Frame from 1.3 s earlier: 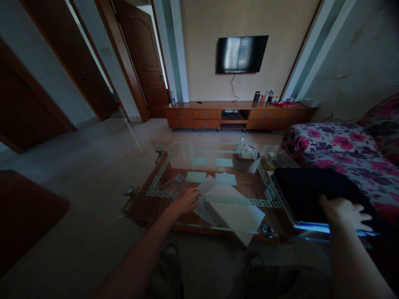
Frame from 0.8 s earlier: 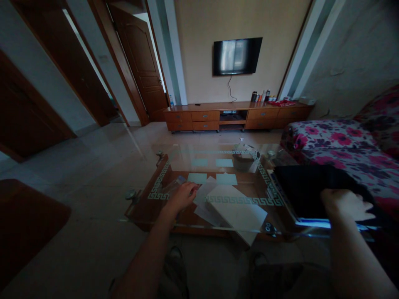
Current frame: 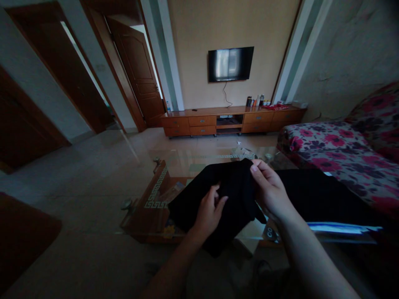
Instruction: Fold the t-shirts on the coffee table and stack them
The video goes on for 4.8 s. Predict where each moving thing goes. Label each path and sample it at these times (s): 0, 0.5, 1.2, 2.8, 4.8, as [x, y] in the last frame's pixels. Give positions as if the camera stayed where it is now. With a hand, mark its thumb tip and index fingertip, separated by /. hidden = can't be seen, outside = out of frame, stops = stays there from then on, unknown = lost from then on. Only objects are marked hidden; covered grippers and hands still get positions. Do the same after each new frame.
black t-shirt: [221, 199] [157, 171] [143, 176] hidden hidden
black t-shirt: [321, 198] [321, 198] hidden [141, 176] hidden
left hand: [226, 198]/[223, 188] [136, 172]/[135, 166] [174, 184]/[174, 183] [157, 185]/[147, 181] unknown
right hand: [252, 166]/[250, 171] [287, 168]/[288, 163] unknown

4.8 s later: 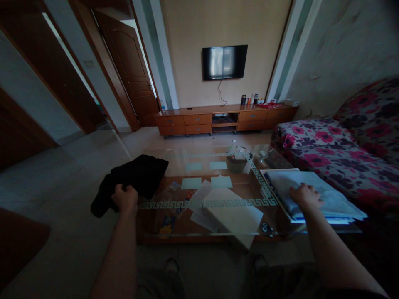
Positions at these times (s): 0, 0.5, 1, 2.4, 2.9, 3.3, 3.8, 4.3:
gray t-shirt: [315, 194] [315, 193] [298, 185] hidden [104, 202] stops
blue t-shirt with logo: hidden hidden hidden [305, 195] [303, 195] [303, 194] [304, 192] [242, 204]
right hand: [292, 186]/[299, 186] [301, 191]/[302, 190] [302, 157]/[298, 162] [293, 186]/[298, 185] [297, 191]/[300, 193] [302, 189]/[306, 191] [300, 171]/[300, 174] [276, 173]/[274, 178]

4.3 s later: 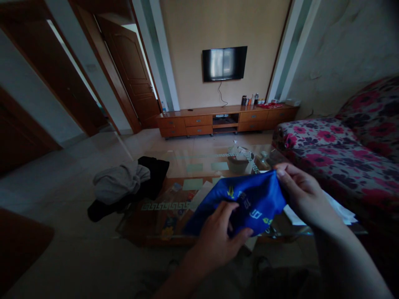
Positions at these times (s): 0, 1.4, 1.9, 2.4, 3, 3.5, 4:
blue t-shirt with logo: [243, 203] [127, 176] stops
white t-shirt with dark print: [318, 208] hidden [303, 197] [305, 198] [237, 202] [247, 229] [229, 215]
left hand: [246, 228]/[241, 211] [145, 184]/[131, 180] [151, 183]/[147, 181] [164, 183]/[162, 180] [183, 186]/[185, 184] unknown

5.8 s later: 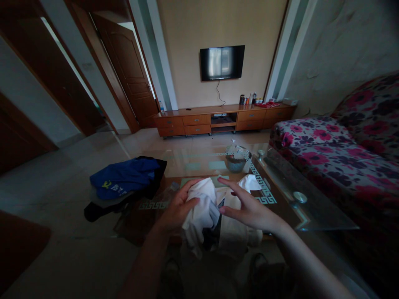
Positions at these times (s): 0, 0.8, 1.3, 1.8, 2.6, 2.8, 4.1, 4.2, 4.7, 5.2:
white t-shirt with dark print: [215, 216] [238, 206] [243, 209] [232, 211] [211, 214] [213, 216] [225, 280] outside outside [226, 280]
left hand: [201, 199]/[202, 182] [206, 211]/[210, 211] [208, 228]/[206, 222] unknown
right hand: [223, 210]/[219, 182] [260, 169]/[256, 171] [279, 165]/[278, 166] [283, 175]/[285, 174] [292, 151]/[296, 152] [301, 136]/[307, 141] unknown

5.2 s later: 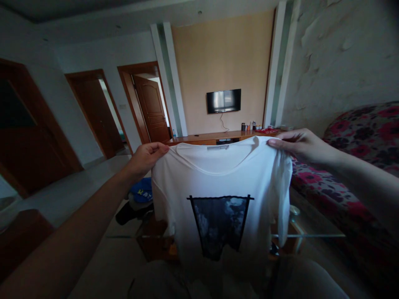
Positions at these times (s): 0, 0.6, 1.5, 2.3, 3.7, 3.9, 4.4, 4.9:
white t-shirt with dark print: [220, 208] [223, 212] [223, 212] [224, 210] [220, 206] [223, 207] [226, 204] [229, 204]
left hand: [171, 149]/[168, 153] [173, 161]/[171, 166] [173, 158]/[172, 162] [179, 163]/[174, 163] [170, 164]/[171, 164] [168, 167]/[166, 168] [161, 153]/[160, 158] [161, 152]/[157, 151]

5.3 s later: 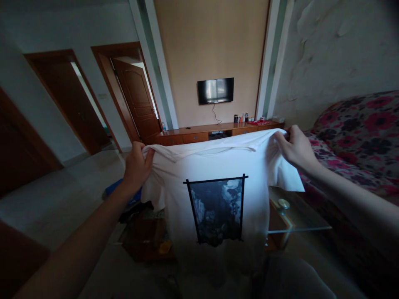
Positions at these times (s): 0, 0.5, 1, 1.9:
white t-shirt with dark print: [216, 203] [213, 191] [215, 202] [214, 205]
left hand: [153, 149]/[147, 148] [178, 153]/[175, 153] [188, 169]/[185, 169] [196, 176]/[196, 171]
right hand: [276, 133]/[282, 136] [243, 146]/[247, 147] [232, 162]/[236, 162] [221, 172]/[222, 168]

